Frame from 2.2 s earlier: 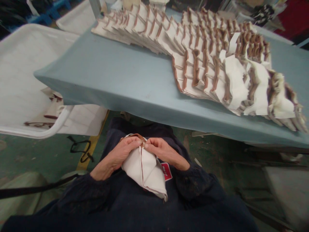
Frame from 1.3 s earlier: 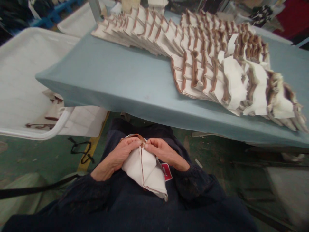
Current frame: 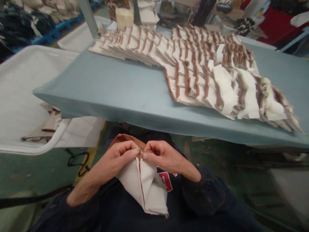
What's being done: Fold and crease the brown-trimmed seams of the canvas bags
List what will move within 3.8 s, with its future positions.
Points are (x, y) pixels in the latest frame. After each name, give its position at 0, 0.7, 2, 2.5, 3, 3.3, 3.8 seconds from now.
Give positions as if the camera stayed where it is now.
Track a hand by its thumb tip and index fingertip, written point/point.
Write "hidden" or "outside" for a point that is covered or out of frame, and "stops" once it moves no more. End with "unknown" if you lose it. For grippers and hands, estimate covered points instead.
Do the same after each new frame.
cream canvas bag with brown trim: (142, 180) (150, 169) (152, 176) (152, 170) (157, 175) (156, 173) (152, 173)
left hand: (143, 151)/(134, 159) (145, 144)/(147, 149) (139, 154)/(141, 162) (142, 153)/(147, 157) (146, 165)/(154, 148) (143, 162)/(154, 142) (151, 142)/(141, 162)
right hand: (139, 156)/(150, 159) (146, 144)/(155, 148) (150, 156)/(154, 160) (143, 155)/(153, 157) (148, 142)/(151, 157) (152, 136)/(156, 151) (146, 148)/(161, 156)

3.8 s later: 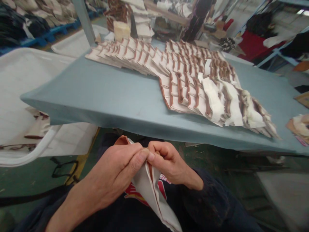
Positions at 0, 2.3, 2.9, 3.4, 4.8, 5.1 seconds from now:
cream canvas bag with brown trim: (147, 184) (118, 157) (15, 108) outside hidden hidden
left hand: (146, 151)/(136, 172) (149, 168)/(134, 180) unknown
right hand: (142, 158)/(156, 165) (143, 166)/(144, 171) unknown

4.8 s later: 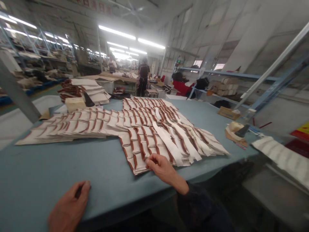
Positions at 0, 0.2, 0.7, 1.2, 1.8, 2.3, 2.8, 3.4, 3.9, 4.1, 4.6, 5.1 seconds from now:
cream canvas bag with brown trim: (131, 153) (131, 153) (132, 155) (106, 166) (84, 220) outside outside outside outside outside outside outside
right hand: (145, 162)/(147, 167) (132, 187)/(136, 190) (147, 162)/(149, 166) (156, 161)/(154, 160) outside outside outside outside unknown

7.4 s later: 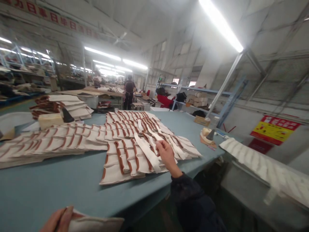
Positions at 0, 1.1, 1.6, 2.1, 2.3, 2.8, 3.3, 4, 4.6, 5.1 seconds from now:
cream canvas bag with brown trim: hidden hidden hidden (85, 224) outside hidden hidden hidden hidden hidden
white paper strip: (140, 125) (141, 126) (140, 126) (104, 128) (68, 186) outside outside outside outside outside
right hand: (155, 140)/(156, 146) (141, 126)/(143, 125) (138, 125)/(140, 123) (104, 131)/(101, 131) (65, 203)/(56, 196) outside outside outside outside outside

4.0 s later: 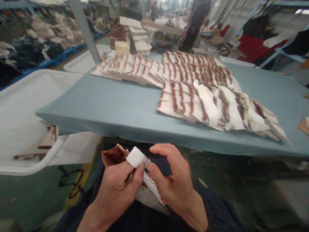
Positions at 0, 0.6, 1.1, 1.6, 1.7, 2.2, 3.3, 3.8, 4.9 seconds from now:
cream canvas bag with brown trim: (141, 190) (135, 192) (128, 189) (123, 185) (122, 185) (124, 183) (128, 178) (124, 170) (117, 176)
white paper strip: (137, 158) (134, 159) (129, 155) (124, 153) (126, 156) (124, 161) (137, 156) (138, 172) (128, 167)
left hand: (140, 165)/(137, 182) (135, 167)/(134, 183) (131, 164)/(131, 179) (124, 161)/(129, 169) (125, 164)/(129, 172) (125, 163)/(132, 173) (133, 166)/(130, 165) (124, 157)/(126, 168) (118, 159)/(119, 175)
right hand: (148, 164)/(149, 156) (135, 162)/(135, 164) (129, 156)/(128, 158) (131, 146)/(126, 152) (128, 144)/(128, 153) (118, 158)/(119, 160) (135, 149)/(138, 157) (135, 162)/(141, 172) (123, 163)/(131, 170)

